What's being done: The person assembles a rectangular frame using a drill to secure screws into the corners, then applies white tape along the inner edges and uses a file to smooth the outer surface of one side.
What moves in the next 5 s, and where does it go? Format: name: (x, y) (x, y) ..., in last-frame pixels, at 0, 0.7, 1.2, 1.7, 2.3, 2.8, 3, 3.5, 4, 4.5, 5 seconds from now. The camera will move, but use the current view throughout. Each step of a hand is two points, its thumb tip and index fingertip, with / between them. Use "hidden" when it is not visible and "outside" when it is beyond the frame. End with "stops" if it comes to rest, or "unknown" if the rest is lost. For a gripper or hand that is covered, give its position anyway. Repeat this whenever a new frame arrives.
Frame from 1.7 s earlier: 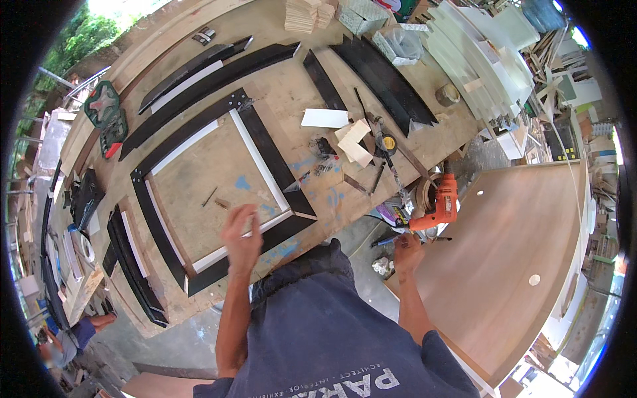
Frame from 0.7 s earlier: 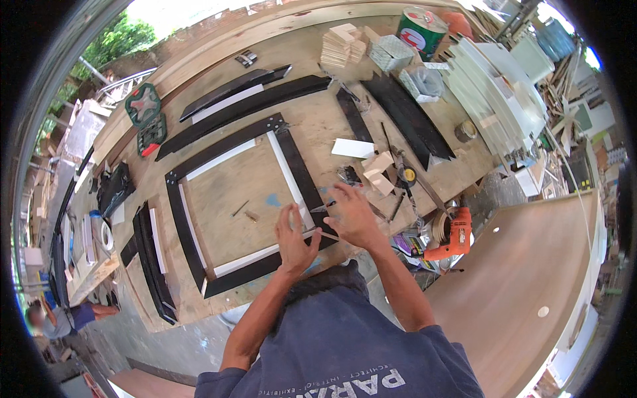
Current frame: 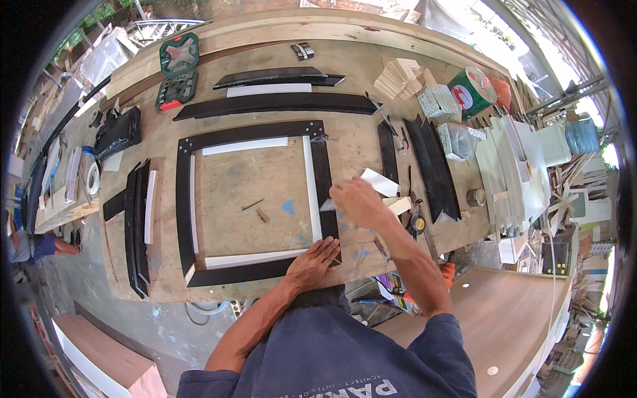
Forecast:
black mitered frame bar: (254, 272) (254, 272) (254, 272) (254, 272) (254, 272) (264, 264) (263, 266) (272, 265) (264, 270) stops
printed protective film strip: (328, 203) (335, 97) (336, 21) (375, 127) (363, 161) stops
left hand: (332, 268)/(337, 247) (328, 269)/(339, 249) (329, 267)/(338, 247) (333, 268)/(339, 247) (190, 292)/(173, 269) (186, 283)/(181, 265) (183, 281)/(180, 266) (242, 275)/(231, 256) (304, 273)/(303, 251) (304, 280)/(304, 257) (304, 273)/(303, 251)
right hand: (337, 204)/(340, 199) (357, 62)/(359, 59) (386, 8)/(390, 2) (412, 103)/(418, 92) (336, 272)/(340, 255) (335, 270)/(335, 258) (336, 274)/(335, 260) (333, 276)/(332, 260) (331, 271)/(336, 256) (324, 257)/(335, 243) (324, 257)/(334, 243)

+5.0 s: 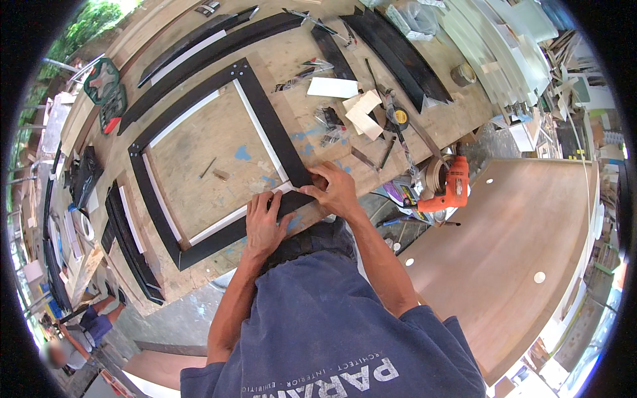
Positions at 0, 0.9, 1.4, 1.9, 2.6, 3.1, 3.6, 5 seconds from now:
black mitered frame bar: (237, 232) (234, 235) (234, 242) (230, 242) (261, 244) (264, 250) (247, 222) (191, 184)
L-shaped wooden corner block: hidden hidden (308, 199) (308, 199) (316, 202) (319, 201) (287, 170) (244, 155)
left hand: (291, 216)/(280, 193) (277, 226)/(263, 203) (279, 237)/(269, 213) (272, 239)/(256, 215) (258, 259)/(241, 238) (267, 262)/(248, 244) (222, 255)/(214, 246) (181, 236)/(156, 226)
right hand: (303, 191)/(311, 172) (303, 195)/(312, 172) (299, 181)/(311, 170) (308, 176)/(319, 166) (310, 169)/(322, 165) (313, 167)/(325, 164) (313, 166)/(326, 162) (256, 160)/(252, 136)

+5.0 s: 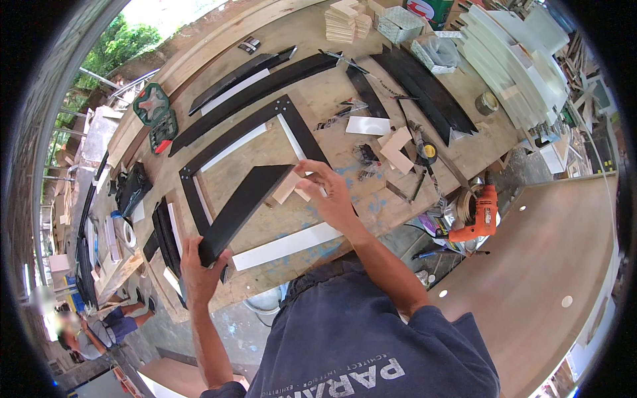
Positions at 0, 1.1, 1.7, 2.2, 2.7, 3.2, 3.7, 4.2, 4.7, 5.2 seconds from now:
black mitered frame bar: (241, 207) (120, 235) (150, 250) (207, 249) (247, 296) (269, 339) (286, 344) (305, 346) (318, 330) (325, 308)
long flat metal file: (451, 167) (451, 167) (451, 167) (461, 168) (307, 284) (270, 317) (293, 338) (328, 343) (366, 333) (365, 318)
L-shaped wooden corner block: hidden (255, 231) (285, 213) stops
left hand: (227, 252)/(205, 240) (94, 225)/(109, 196) (155, 250)/(141, 231) (211, 249)/(221, 249) (247, 270)/(251, 251) (279, 325)/(275, 317) (295, 323)/(295, 317) (316, 319)/(315, 315) (325, 322)/(320, 318) (326, 319)/(318, 312)
right hand: (301, 191)/(297, 169) (277, 245)/(261, 227) (451, 170)/(460, 160) (468, 191)/(475, 187) (339, 317)/(336, 298) (314, 335)/(303, 320) (327, 356)/(317, 341) (351, 361)/(349, 346) (370, 348)/(374, 329) (374, 331)/(374, 309)

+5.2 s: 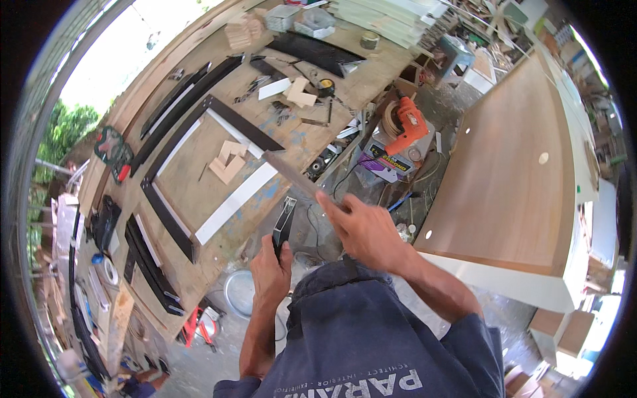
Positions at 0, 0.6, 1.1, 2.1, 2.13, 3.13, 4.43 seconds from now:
black mitered frame bar: (282, 231) (294, 245) (296, 248) (254, 188) (248, 184) (267, 207) (267, 205)
long flat metal file: (295, 177) (301, 218) (304, 226) (280, 161) (269, 173) (269, 172) (272, 189)
left hand: (287, 243)/(277, 239) (299, 251)/(289, 246) (300, 256)/(291, 253) (267, 164)/(250, 165) (271, 166)/(253, 166) (286, 191)/(269, 189) (294, 190)/(277, 190)
right hand: (336, 229)/(316, 194) (346, 258)/(326, 226) (350, 263)/(330, 234) (321, 237)/(314, 194) (317, 242)/(310, 199) (323, 234)/(307, 193) (317, 258)/(309, 212)

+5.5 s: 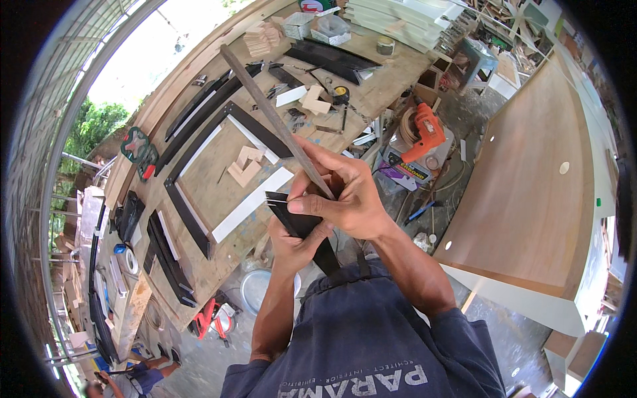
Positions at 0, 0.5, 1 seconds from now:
black mitered frame bar: (304, 227) (309, 235) (303, 241)
long flat metal file: (274, 117) (341, 104) (336, 126)
left hand: (330, 216)/(318, 207) (335, 238)/(323, 231) (330, 242)/(321, 239)
right hand: (293, 209)/(291, 138) (351, 195)/(362, 133) (336, 210)/(349, 153)

